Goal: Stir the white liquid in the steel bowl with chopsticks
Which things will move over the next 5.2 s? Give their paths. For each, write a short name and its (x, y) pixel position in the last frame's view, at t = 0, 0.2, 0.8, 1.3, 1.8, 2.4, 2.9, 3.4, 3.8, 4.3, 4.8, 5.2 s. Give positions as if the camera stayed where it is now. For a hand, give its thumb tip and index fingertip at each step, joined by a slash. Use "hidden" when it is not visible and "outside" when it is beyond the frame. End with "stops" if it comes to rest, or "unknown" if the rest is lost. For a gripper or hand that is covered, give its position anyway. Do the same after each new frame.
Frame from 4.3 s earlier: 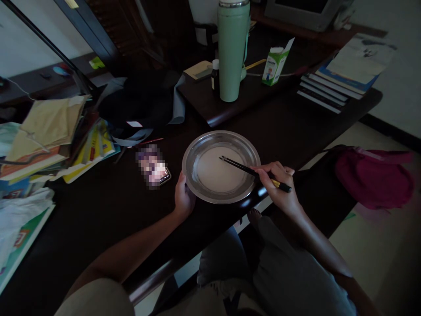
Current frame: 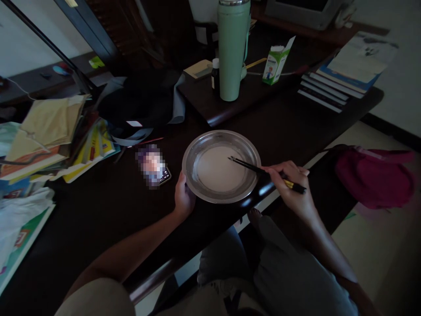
pair of black chopsticks: (267, 174) (281, 187) (253, 178) (279, 187) (257, 177) (278, 190) (254, 177) (280, 189) (256, 185) (273, 179) (261, 186) (262, 175)
right hand: (268, 168)/(265, 176) (279, 176)/(277, 186) (254, 175)/(250, 180) (279, 176)/(273, 186) (259, 173)/(254, 179) (276, 180)/(273, 191) (256, 173)/(252, 179) (278, 179)/(274, 189) (257, 180)/(253, 186) (274, 171)/(270, 180) (260, 180)/(258, 188) (263, 170)/(259, 177)

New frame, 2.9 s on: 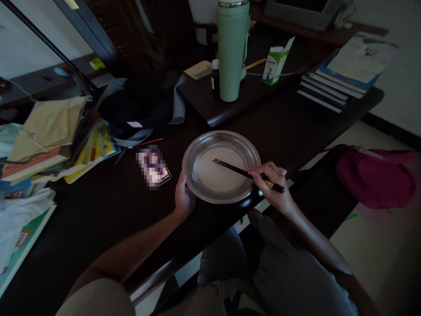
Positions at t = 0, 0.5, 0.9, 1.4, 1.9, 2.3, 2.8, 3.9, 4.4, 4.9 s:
pair of black chopsticks: (249, 175) (273, 186) (250, 182) (267, 176) (255, 183) (256, 172) (263, 185) (256, 181) (269, 179) (249, 176)
right hand: (251, 171)/(247, 176) (271, 176)/(268, 186) (251, 177)/(247, 184) (268, 169)/(264, 177) (254, 177)/(252, 185) (257, 168)/(253, 175) (264, 178)/(260, 187) (257, 175)/(255, 183) (269, 170)/(267, 180) (251, 172)/(250, 179)

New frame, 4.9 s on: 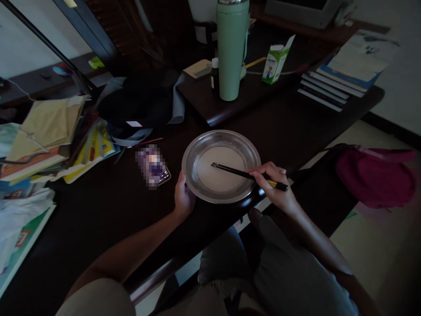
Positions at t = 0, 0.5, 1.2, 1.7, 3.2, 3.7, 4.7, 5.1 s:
pair of black chopsticks: (249, 176) (272, 181) (257, 172) (259, 183) (263, 174) (252, 182) (247, 183) (263, 174)
right hand: (252, 171)/(250, 179) (271, 172)/(268, 181) (260, 167)/(257, 174) (259, 176)/(258, 186) (266, 169)/(262, 177) (252, 176)/(250, 184) (248, 177)/(246, 185) (265, 168)/(263, 177)

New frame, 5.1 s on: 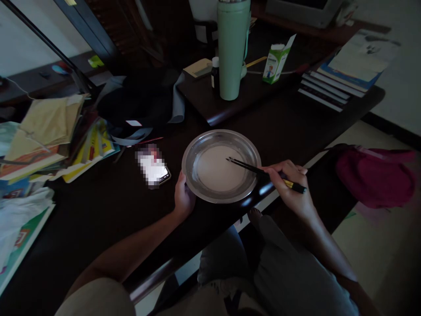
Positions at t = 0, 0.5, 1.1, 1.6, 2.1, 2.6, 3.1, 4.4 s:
pair of black chopsticks: (266, 174) (256, 183) (269, 176) (249, 181) (268, 176) (258, 185) (262, 173) (275, 180)
right hand: (268, 168)/(265, 177) (256, 177)/(253, 186) (271, 167)/(269, 177) (249, 176)/(246, 183) (269, 170)/(267, 178) (258, 178)/(254, 186) (264, 167)/(262, 175) (274, 170)/(272, 181)

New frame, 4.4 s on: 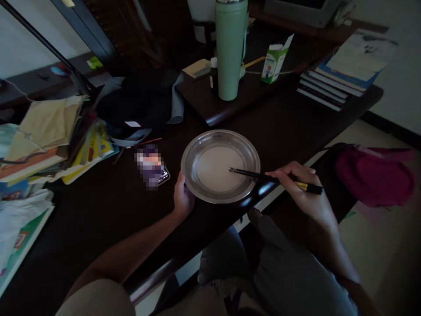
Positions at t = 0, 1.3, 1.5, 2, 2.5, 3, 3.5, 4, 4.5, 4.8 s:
pair of black chopsticks: (276, 180) (264, 186) (250, 180) (272, 181) (250, 180) (272, 178) (249, 180) (271, 181) (248, 177) (264, 175)
right hand: (274, 170)/(272, 181) (264, 178)/(262, 188) (251, 175)/(249, 182) (273, 171)/(269, 181) (250, 175)/(248, 183) (272, 170)/(269, 180) (250, 174)/(246, 181) (272, 171)/(267, 181) (250, 173)/(247, 179) (266, 168)/(265, 177)

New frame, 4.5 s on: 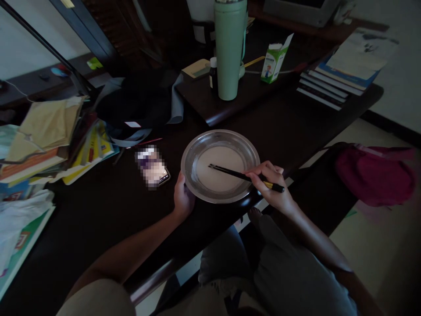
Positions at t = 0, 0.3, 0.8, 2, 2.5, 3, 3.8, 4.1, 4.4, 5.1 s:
pair of black chopsticks: (246, 177) (262, 175) (253, 184) (248, 176) (271, 182) (251, 174) (254, 184) (251, 174) (268, 178) (248, 173)
right hand: (248, 173)/(245, 179) (263, 168)/(262, 177) (254, 178)/(252, 186) (249, 172)/(247, 178) (270, 173)/(267, 182) (252, 170)/(250, 178) (254, 177)/(249, 185) (252, 170)/(249, 177) (268, 170)/(265, 179) (250, 170)/(245, 175)

